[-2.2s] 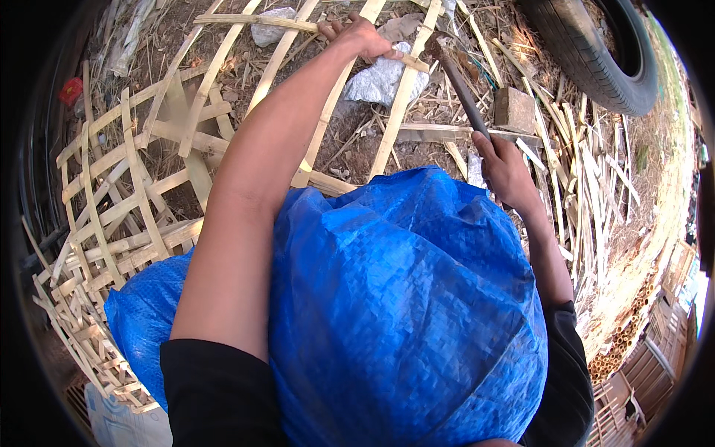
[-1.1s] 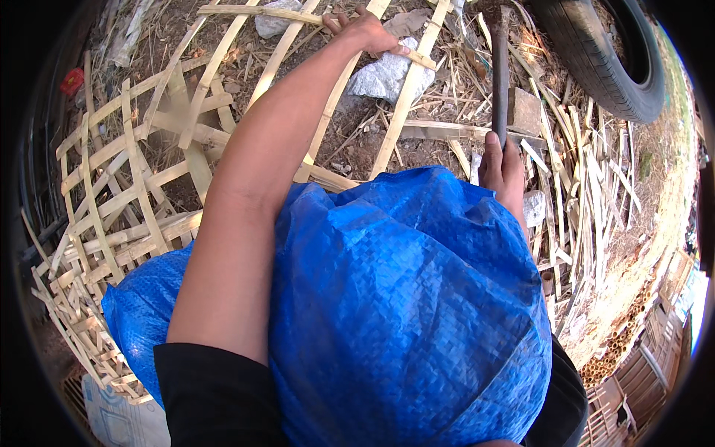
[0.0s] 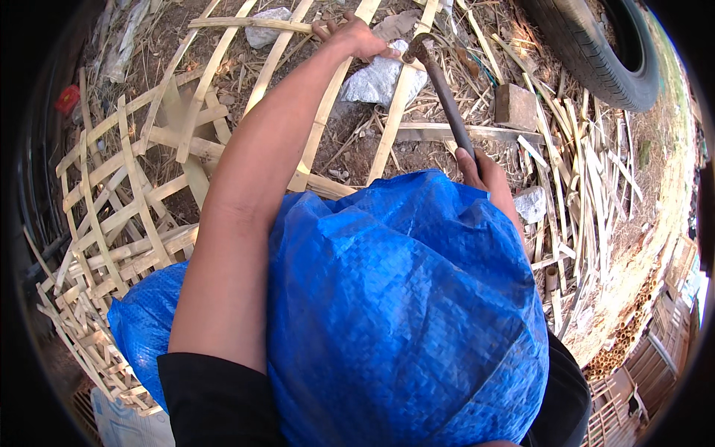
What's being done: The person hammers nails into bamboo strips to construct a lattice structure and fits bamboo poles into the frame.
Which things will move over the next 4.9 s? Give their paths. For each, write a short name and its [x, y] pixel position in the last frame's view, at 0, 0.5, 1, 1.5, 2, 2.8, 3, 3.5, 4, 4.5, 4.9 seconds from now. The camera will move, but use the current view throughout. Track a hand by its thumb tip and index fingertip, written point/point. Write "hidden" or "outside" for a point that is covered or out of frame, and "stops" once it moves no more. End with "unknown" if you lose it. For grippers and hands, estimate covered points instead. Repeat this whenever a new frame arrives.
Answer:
dark metal claw hammer: [444, 95] [450, 106] [464, 165] [473, 218] stops
bamboo lattice frame: [274, 61] [274, 61] [279, 60] [261, 57] [260, 12] [294, 29] outside hidden hidden hidden hidden
left hand: [392, 57]/[351, 15] [392, 41]/[345, 8] outside [216, 55]/[205, 66] outside [212, 20]/[206, 44] [176, 3]/[184, 22] unknown
right hand: [465, 146]/[468, 163] [454, 155]/[452, 170] [462, 235]/[467, 245] [380, 145]/[386, 153] [383, 129]/[384, 137] [405, 124]/[403, 138] [427, 103]/[426, 117] [600, 172]/[595, 158] unknown

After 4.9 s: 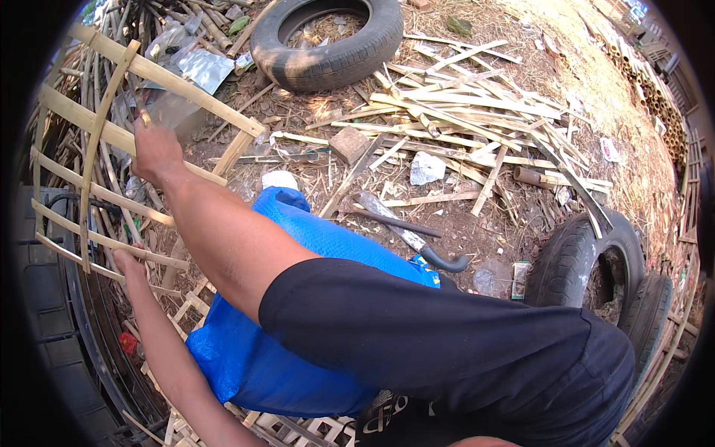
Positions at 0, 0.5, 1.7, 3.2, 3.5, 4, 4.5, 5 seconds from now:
bamboo lattice frame: [112, 192] [196, 179] [178, 222] [198, 230] [187, 222] [186, 210] [180, 215] [176, 213]
long thick greenish bamboo slat: hidden hidden [464, 118] [469, 77] [410, 73] [217, 156] [209, 176] [199, 183]
left hand: [128, 235]/[140, 233] [123, 224]/[138, 227] [105, 244]/[120, 232] [146, 259]/[152, 252] [135, 231]/[151, 231] [134, 188]/[149, 192] [139, 182]/[147, 190] [130, 180]/[140, 188]
right hand: [157, 145]/[161, 121] [173, 157]/[172, 138] [399, 106]/[400, 103] [492, 92]/[496, 89] [434, 127]/[450, 117] [220, 182]/[233, 171] [202, 201]/[217, 187] [186, 199]/[206, 182]

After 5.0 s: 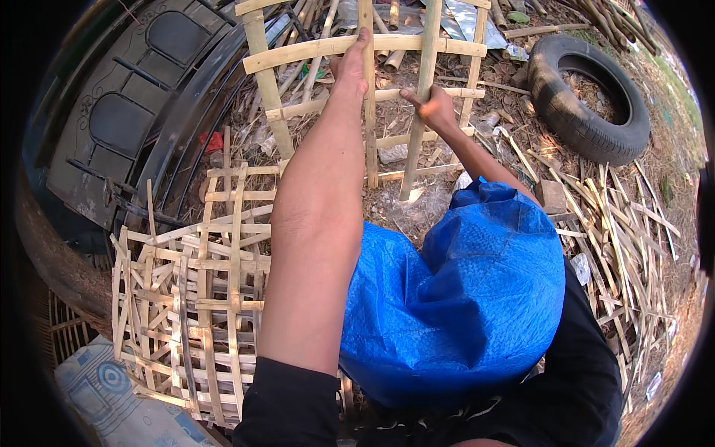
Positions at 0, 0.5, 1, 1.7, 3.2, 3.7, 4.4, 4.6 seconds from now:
bamboo lattice frame: [380, 96] [380, 98] [383, 109] [380, 111] [392, 102] [384, 103] [373, 119] [386, 134]
long thick greenish bamboo slat: [423, 95] [415, 83] [420, 97] [406, 88] [635, 255] [621, 338] hidden hidden
left hand: [369, 30]/[363, 46] [363, 33]/[365, 44] [369, 50]/[370, 62] [364, 49]/[367, 58] [319, 54]/[330, 63] [314, 58]/[330, 66] [302, 67]/[318, 73] [321, 64]/[336, 70]
right hand: [402, 95]/[424, 100] [396, 96]/[418, 95] [415, 115]/[432, 111] [403, 107]/[420, 100] [631, 292]/[628, 295] [621, 293]/[623, 291] [625, 223]/[626, 214] [637, 232]/[639, 223]

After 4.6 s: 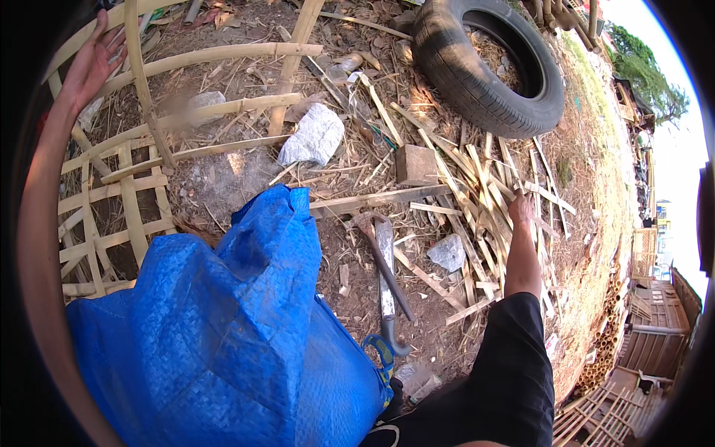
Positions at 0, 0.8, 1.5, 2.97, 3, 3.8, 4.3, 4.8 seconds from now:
bamboo lattice frame: [179, 95] [180, 67] [153, 76] [155, 70] [155, 70] [165, 68] [183, 64] [191, 53]
flat tan bamboo slat: hidden [659, 266] [222, 30] [221, 41] [222, 41] [419, 30] [560, 199] [599, 294]
right hand: [516, 201]/[519, 192] [580, 190]/[582, 190] [217, 66]/[227, 63] [225, 51]/[238, 48] [225, 51]/[238, 48] [442, 69]/[432, 74] [498, 134]/[491, 137] [542, 228]/[547, 221]

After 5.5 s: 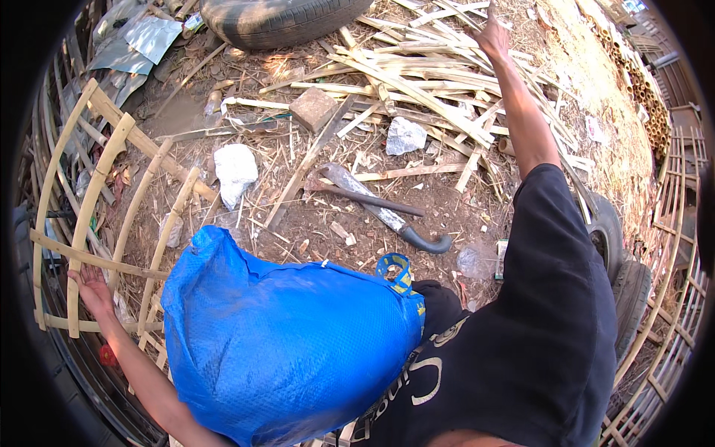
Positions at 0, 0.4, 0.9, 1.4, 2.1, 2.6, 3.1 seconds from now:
bamboo lattice frame: [134, 207] [137, 203] [135, 211] [136, 213] [136, 218] stops
thin pale bamboo strip: [425, 98] [425, 98] [413, 88] [392, 67] [538, 59] [513, 78] [513, 78]
right hand: [472, 27]/[492, 7] [466, 89]/[462, 73] [439, 122]/[449, 121] [432, 130]/[424, 144] [491, 70]/[493, 68] [426, 70]/[434, 58] [427, 65]/[432, 60]

